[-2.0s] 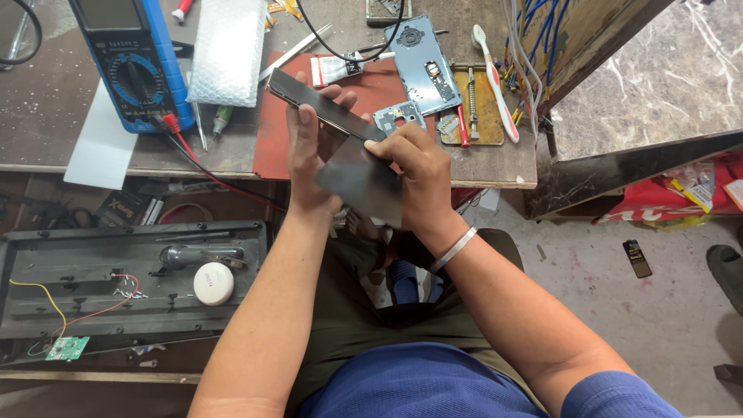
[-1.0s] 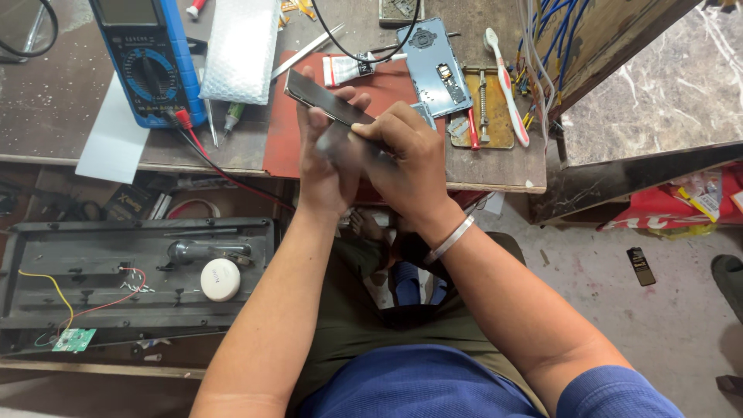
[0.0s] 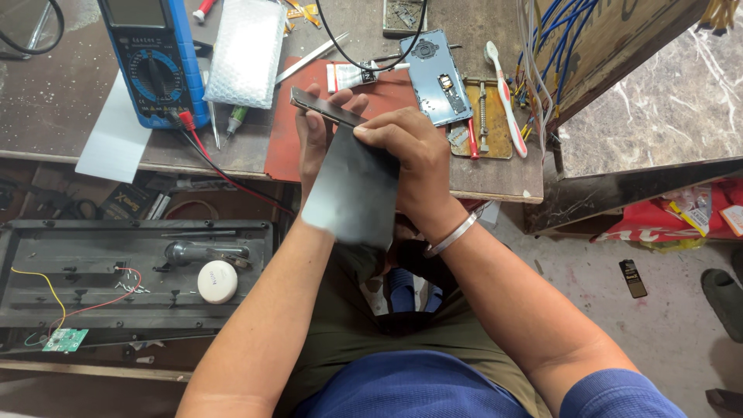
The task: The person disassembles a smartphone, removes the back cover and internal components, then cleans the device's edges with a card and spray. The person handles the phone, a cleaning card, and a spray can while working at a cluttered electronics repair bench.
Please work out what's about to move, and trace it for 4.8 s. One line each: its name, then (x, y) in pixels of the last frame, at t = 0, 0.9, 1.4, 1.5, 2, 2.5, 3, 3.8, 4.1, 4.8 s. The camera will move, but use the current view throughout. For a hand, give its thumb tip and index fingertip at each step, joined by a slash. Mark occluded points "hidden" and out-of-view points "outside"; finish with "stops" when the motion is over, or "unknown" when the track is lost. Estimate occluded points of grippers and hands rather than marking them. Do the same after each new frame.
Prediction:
dark smartphone body: (338, 115) (334, 110) (323, 93) (322, 94) (320, 99) (354, 101) (324, 96) (337, 109) (344, 99) (336, 111)
black card with gold lettering: (353, 189) (359, 126) (379, 58) (383, 52) (368, 81) (373, 30) (376, 116) (417, 165) (372, 184) (383, 200)
left hand: (306, 116)/(315, 83) (319, 115)/(327, 78) (358, 131)/(338, 78) (356, 132)/(341, 77) (351, 135)/(347, 80) (350, 101)/(325, 59) (338, 100)/(292, 62) (364, 132)/(308, 70) (376, 137)/(310, 66) (376, 138)/(307, 74)
right hand: (363, 150)/(361, 136) (342, 128)/(348, 111) (341, 111)/(349, 105) (340, 114)/(347, 107) (339, 131)/(347, 110) (357, 86)/(356, 65) (353, 122)/(355, 104) (375, 148)/(381, 142) (374, 151)/(373, 141) (374, 157)/(371, 145)

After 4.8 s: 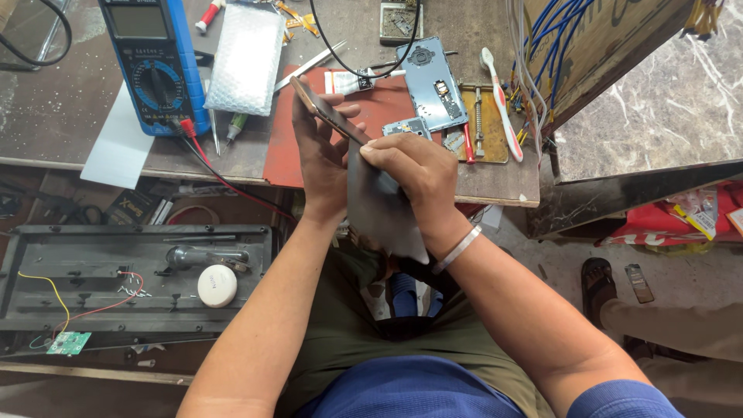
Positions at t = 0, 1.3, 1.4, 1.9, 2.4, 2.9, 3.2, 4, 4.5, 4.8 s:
dark smartphone body: (334, 117) (321, 105) (322, 104) (336, 107) (344, 120) (336, 120) (340, 117) (348, 126) (354, 136) (360, 141)
black card with gold lettering: (381, 204) (338, 199) (336, 197) (394, 192) (411, 208) (376, 214) (370, 209) (396, 174) (430, 195) (446, 202)
left hand: (374, 143)/(306, 81) (344, 110)/(311, 78) (341, 106)/(319, 80) (342, 131)/(307, 73) (342, 107)/(327, 79) (326, 107)/(316, 78) (330, 103)/(318, 73) (343, 111)/(325, 81) (351, 123)/(333, 93) (355, 126)/(331, 90)
right hand: (371, 162)/(368, 150) (342, 139)/(345, 132) (341, 139)/(344, 130) (367, 152)/(368, 137) (374, 153)/(380, 152) (355, 152)/(366, 149) (355, 148)/(366, 144) (370, 153)/(382, 149) (386, 160)/(391, 164) (398, 171)/(403, 173)

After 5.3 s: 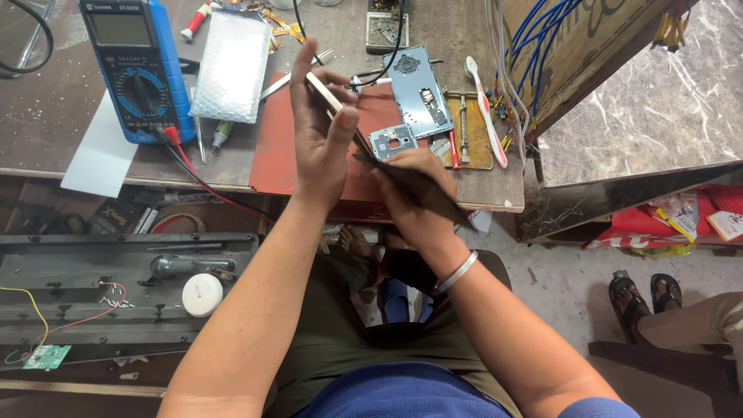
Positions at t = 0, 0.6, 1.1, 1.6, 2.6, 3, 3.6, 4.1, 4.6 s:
dark smartphone body: (347, 121) (342, 95) (336, 109) (327, 110) (325, 116) (325, 104) (325, 122) (322, 152) (334, 171)
black card with gold lettering: (423, 190) (426, 150) (412, 105) (399, 106) (414, 119) (447, 121) (470, 115) (498, 85) (407, 168)
left hand: (354, 112)/(308, 49) (363, 132)/(322, 78) (348, 123)/(312, 66) (338, 126)/(295, 57) (341, 124)/(293, 56) (343, 126)/(303, 39) (317, 156)/(353, 86) (310, 178)/(341, 133) (311, 187)/(345, 160)
right hand: (381, 173)/(390, 166) (369, 158)/(369, 153) (361, 148)/(362, 130) (355, 148)/(355, 131) (363, 156)/(362, 148) (385, 152)/(377, 144) (403, 147)/(413, 100) (420, 137)/(423, 118) (376, 182)/(379, 166)

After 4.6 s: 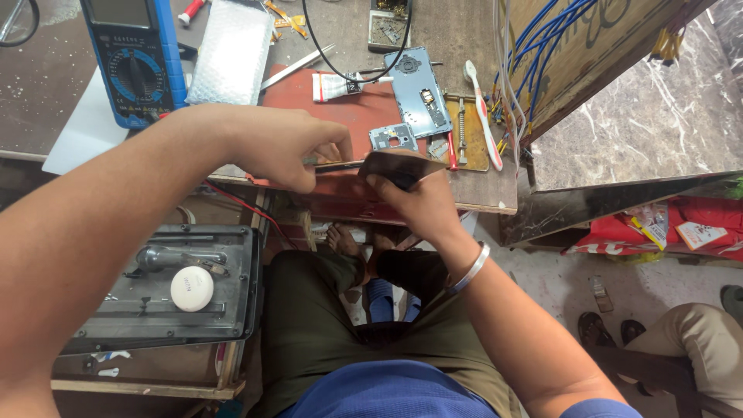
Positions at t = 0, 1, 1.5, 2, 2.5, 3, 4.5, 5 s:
dark smartphone body: (330, 167) (343, 164) (342, 166) (341, 167) (343, 166) (340, 163) (358, 163) (357, 164)
black card with gold lettering: (402, 167) (425, 109) (393, 123) (375, 138) (369, 157) (336, 128) (326, 151) (312, 140)
left hand: (306, 182)/(340, 157) (315, 176)/(339, 156) (315, 177)/(341, 155) (317, 174)/(344, 154) (318, 177)/(342, 157) (328, 155)/(337, 139) (344, 167)/(332, 148) (341, 171)/(331, 152)
right hand: (371, 180)/(374, 164) (393, 159)/(397, 136) (381, 164)/(375, 123) (381, 164)/(377, 142) (382, 168)/(375, 153) (369, 151)/(366, 137) (368, 152)/(372, 136) (377, 156)/(384, 146)

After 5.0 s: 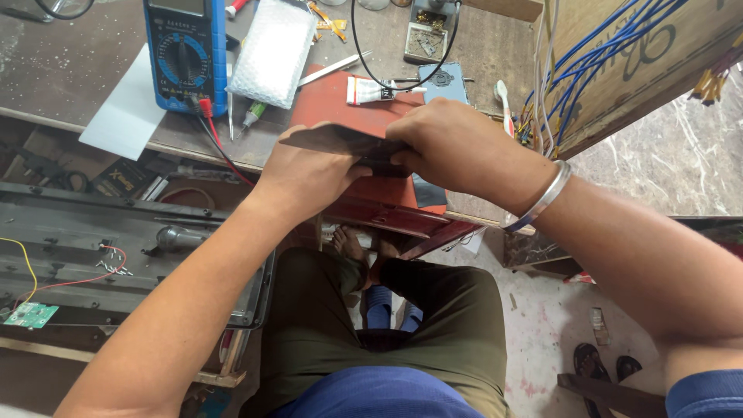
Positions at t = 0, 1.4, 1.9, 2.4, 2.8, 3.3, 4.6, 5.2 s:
black card with gold lettering: (339, 140) (336, 130) (356, 119) (359, 99) (349, 104) stops
yellow spray can with red straw: hidden hidden hidden hidden (457, 292) (434, 270) hidden (418, 259)

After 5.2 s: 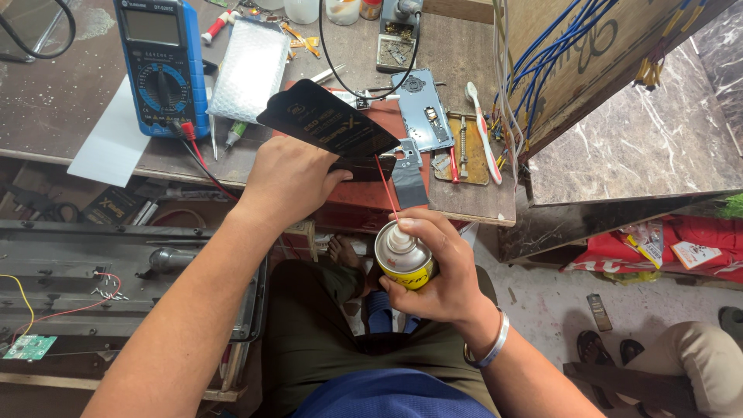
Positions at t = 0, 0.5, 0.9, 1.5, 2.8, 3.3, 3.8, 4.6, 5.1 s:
black card with gold lettering: (327, 121) (326, 120) (325, 121) (323, 119) (319, 127) (325, 134) (333, 123) (332, 144) (337, 165)
right hand: (387, 278)/(402, 223) (389, 278)/(404, 222) (386, 280)/(403, 224) (398, 280)/(416, 225) outside unknown

